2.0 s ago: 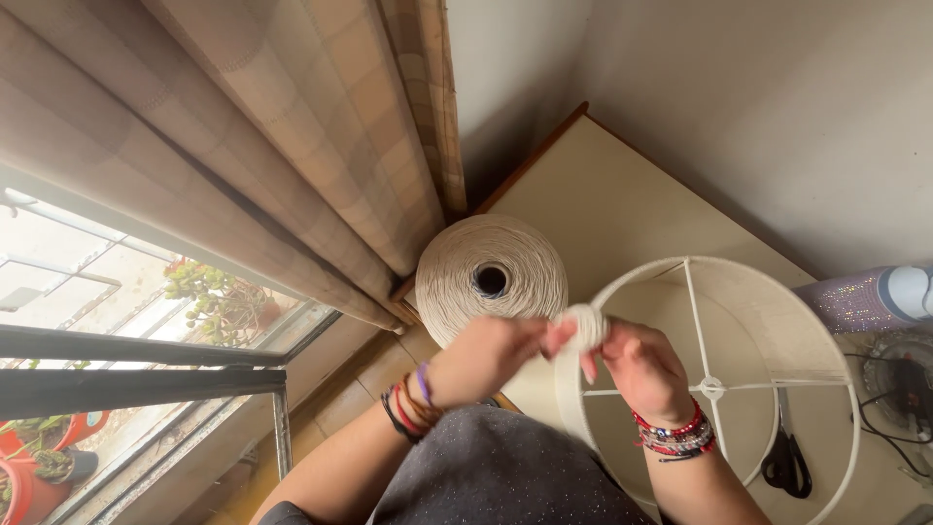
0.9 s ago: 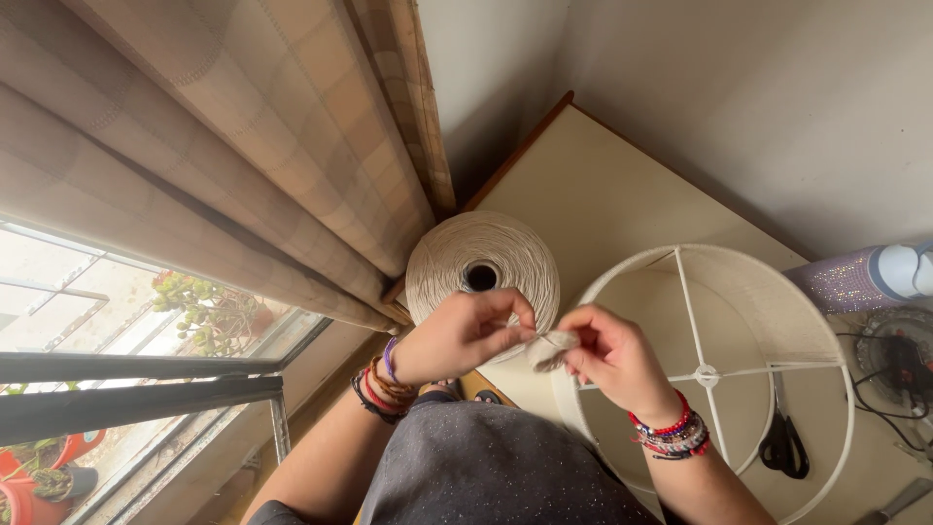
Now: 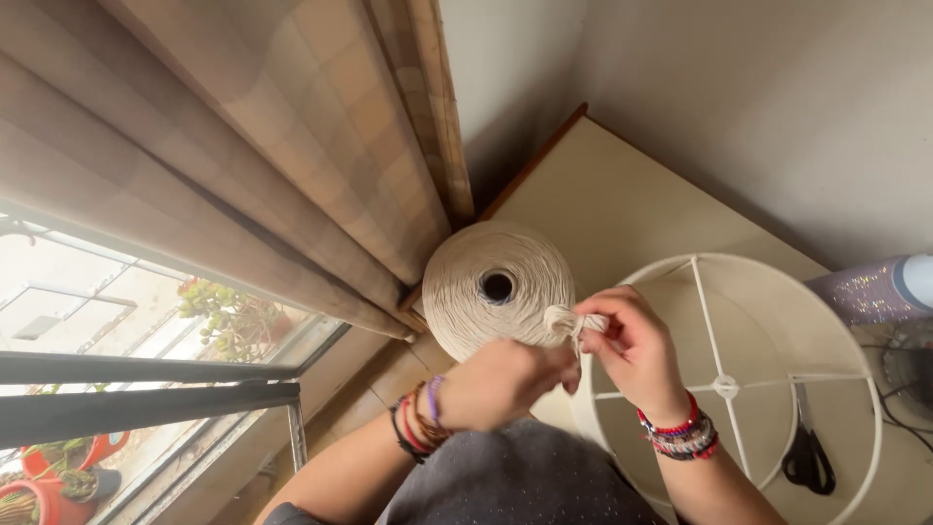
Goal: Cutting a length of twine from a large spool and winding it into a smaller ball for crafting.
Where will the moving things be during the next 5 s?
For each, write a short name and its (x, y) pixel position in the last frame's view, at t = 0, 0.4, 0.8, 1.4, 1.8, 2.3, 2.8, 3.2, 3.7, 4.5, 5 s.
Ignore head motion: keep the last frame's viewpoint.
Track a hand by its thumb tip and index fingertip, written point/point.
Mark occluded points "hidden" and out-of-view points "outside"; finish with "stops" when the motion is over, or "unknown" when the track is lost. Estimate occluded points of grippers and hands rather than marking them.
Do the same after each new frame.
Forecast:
small cream twine ball: (571, 322) (556, 368) (572, 329) (573, 327) (575, 355) (573, 331) (572, 346) (570, 348) (584, 330) (577, 335) (587, 322)
left hand: (571, 376)/(571, 384) (554, 315)/(558, 320) (577, 383)/(567, 388) (582, 383)/(572, 397) (580, 332)/(587, 343) (562, 354)/(560, 360) (564, 318)/(576, 332) (543, 310)/(546, 321) (578, 356)/(581, 377) (567, 317)/(568, 332) (571, 359)/(572, 369)
right hand: (584, 328)/(582, 311) (563, 372)/(570, 360) (588, 339)/(593, 299) (589, 338)/(592, 326) (578, 358)/(582, 321) (584, 336)/(592, 321) (576, 351)/(580, 325) (572, 357)/(573, 331) (576, 337)/(589, 319) (573, 347)/(580, 323) (593, 330)/(593, 306)

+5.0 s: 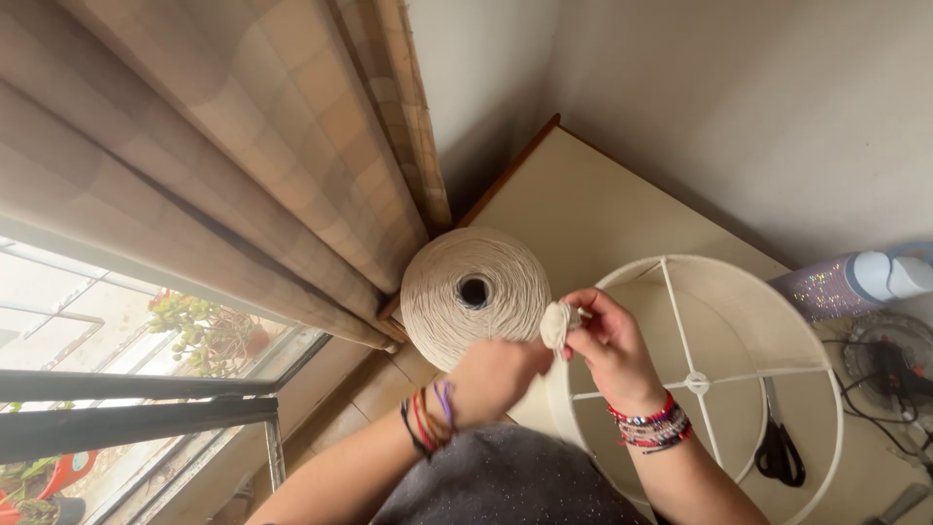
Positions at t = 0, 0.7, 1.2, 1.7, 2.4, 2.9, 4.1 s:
small cream twine ball: (558, 324) (559, 323) (538, 346) (545, 329) (553, 319) hidden (541, 339)
left hand: (543, 361)/(546, 370) (557, 375)/(560, 382) (542, 304)/(547, 321) (531, 368)/(534, 383) (533, 348)/(539, 358) (567, 332)/(573, 351) (540, 300)/(539, 307)
right hand: (564, 332)/(564, 308) (569, 326)/(573, 305) (550, 354)/(556, 323) (555, 336)/(563, 313) (556, 331)/(565, 309) (550, 343)/(561, 309) (547, 348)/(557, 319)

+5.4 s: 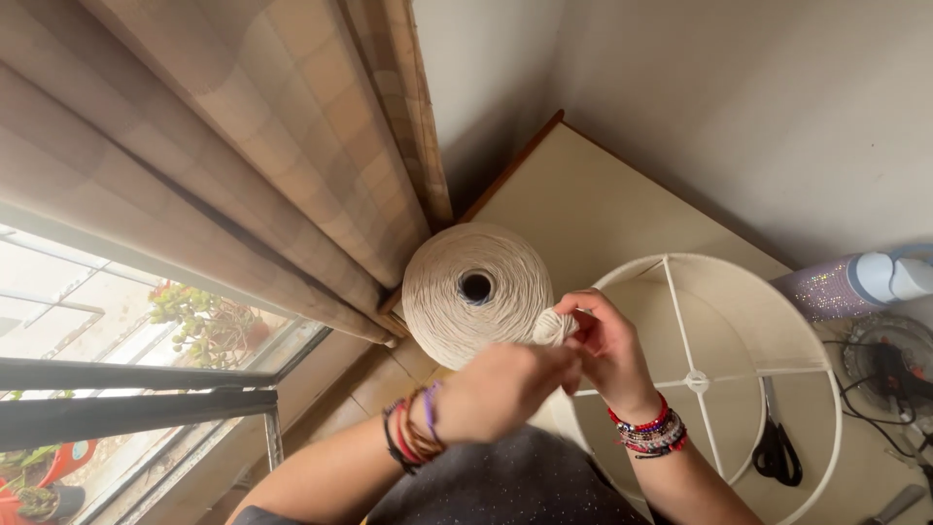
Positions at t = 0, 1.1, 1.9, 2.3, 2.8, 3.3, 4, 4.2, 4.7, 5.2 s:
left hand: (565, 376)/(568, 392) (549, 339)/(562, 349) (536, 303)/(537, 312) (533, 312)/(534, 313) (556, 371)/(547, 385) (529, 286)/(526, 303) (529, 289)/(530, 297) (558, 369)/(560, 383) (528, 280)/(522, 292) (535, 385)/(541, 395)
right hand: (566, 339)/(561, 309) (558, 345)/(567, 309) (557, 355)/(562, 302) (557, 341)/(561, 309) (557, 331)/(568, 299) (550, 352)/(555, 319) (545, 353)/(556, 315) (555, 330)/(566, 299) (555, 353)/(554, 317) (554, 338)/(561, 307)

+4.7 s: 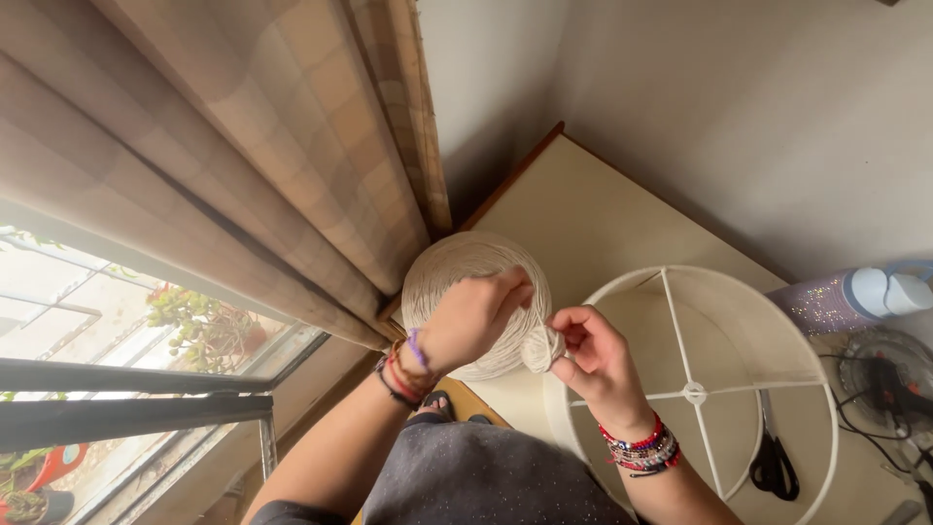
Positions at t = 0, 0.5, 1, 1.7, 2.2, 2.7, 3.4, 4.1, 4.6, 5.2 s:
small cream twine ball: (542, 347) (544, 334) (542, 344) (557, 330) (545, 345) (555, 335) (562, 327) (554, 316) (544, 336) (554, 319)
left hand: (528, 288)/(521, 301) (533, 394)/(539, 404) (540, 328)/(553, 331) (564, 360)/(566, 375) (538, 298)/(539, 307) (551, 390)/(555, 394) (541, 381)/(544, 391) (548, 362)/(547, 372) (536, 300)/(540, 306) (557, 370)/(548, 382)
right hand: (554, 362)/(552, 326) (553, 347)/(560, 316) (548, 355)/(557, 324) (563, 348)/(568, 310) (552, 363)/(564, 324) (562, 349)/(575, 317) (569, 344)/(583, 313) (559, 340)/(573, 309) (545, 354)/(555, 313) (560, 334)/(575, 307)

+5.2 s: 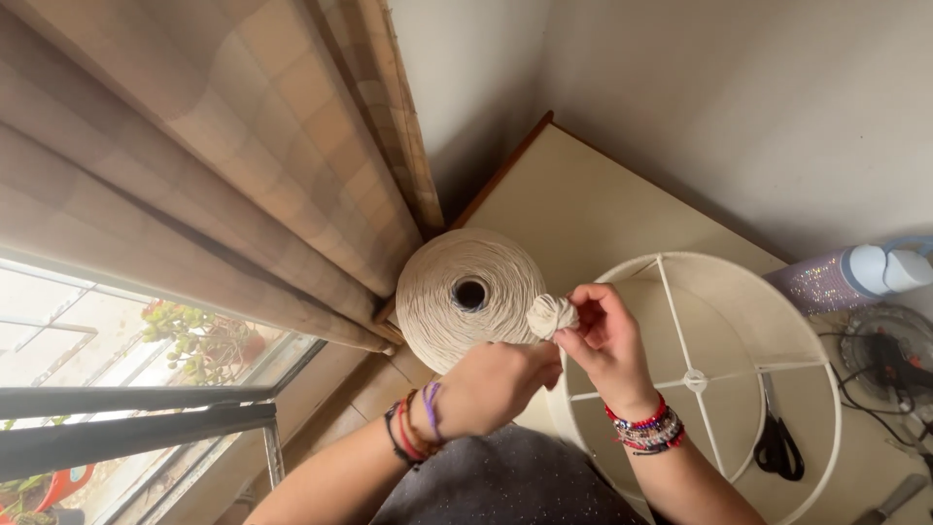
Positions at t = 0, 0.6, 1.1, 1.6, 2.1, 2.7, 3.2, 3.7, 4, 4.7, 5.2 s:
small cream twine ball: (551, 316) (542, 337) (547, 325) (538, 344) (550, 326) (537, 341) (553, 329) (549, 327) (549, 331) (549, 316) (540, 337)
left hand: (555, 369)/(547, 381) (519, 304)/(524, 309) (552, 385)/(554, 398) (527, 300)/(522, 306) (537, 370)/(537, 378) (527, 290)/(524, 298) (555, 388)/(551, 403) (557, 362)/(549, 369) (538, 347)/(522, 357) (530, 365)/(528, 378) (544, 338)/(550, 338)
right hand: (557, 332)/(571, 303) (548, 361)/(564, 317) (560, 343)/(570, 308) (547, 365)/(567, 308) (554, 344)/(570, 307) (543, 364)/(561, 326) (554, 350)/(572, 316) (556, 350)/(556, 310) (555, 343)/(552, 307) (553, 326)/(558, 285) (536, 363)/(547, 312)

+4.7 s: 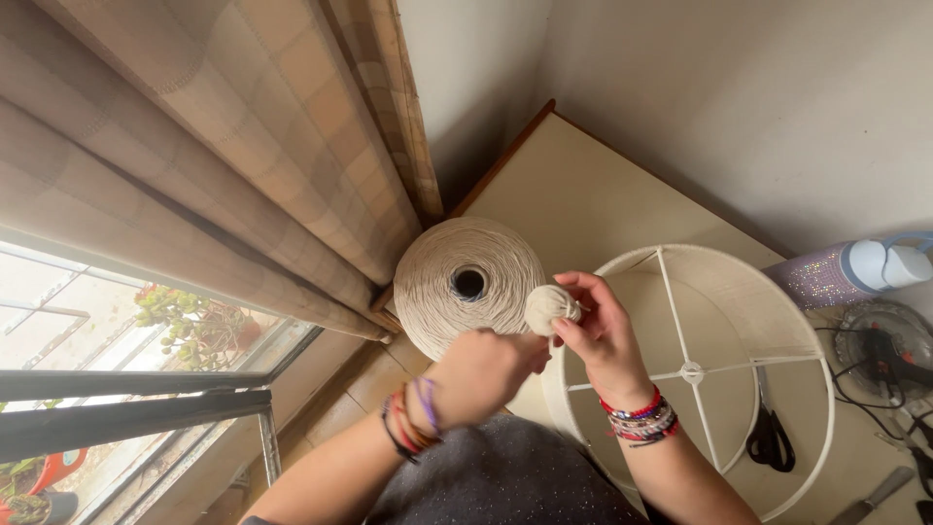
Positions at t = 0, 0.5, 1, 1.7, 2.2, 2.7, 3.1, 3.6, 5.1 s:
small cream twine ball: (551, 311) (542, 332) (560, 314) (552, 294) (530, 361) (557, 317) (550, 319) (532, 365) (560, 304)
left hand: (533, 360)/(530, 372) (548, 333)/(554, 333) (537, 322)/(540, 325) (551, 360)/(542, 366) (527, 305)/(529, 312) (546, 367)/(550, 373) (546, 371)/(542, 384) (518, 299)/(522, 311) (552, 368)/(547, 378)
right hand: (556, 321)/(560, 280) (538, 358)/(549, 307) (558, 339)/(572, 280) (560, 315)/(573, 276) (530, 392)/(541, 331) (558, 345)/(592, 290) (552, 344)/(571, 282) (538, 399)/(543, 334) (563, 327)/(582, 289)

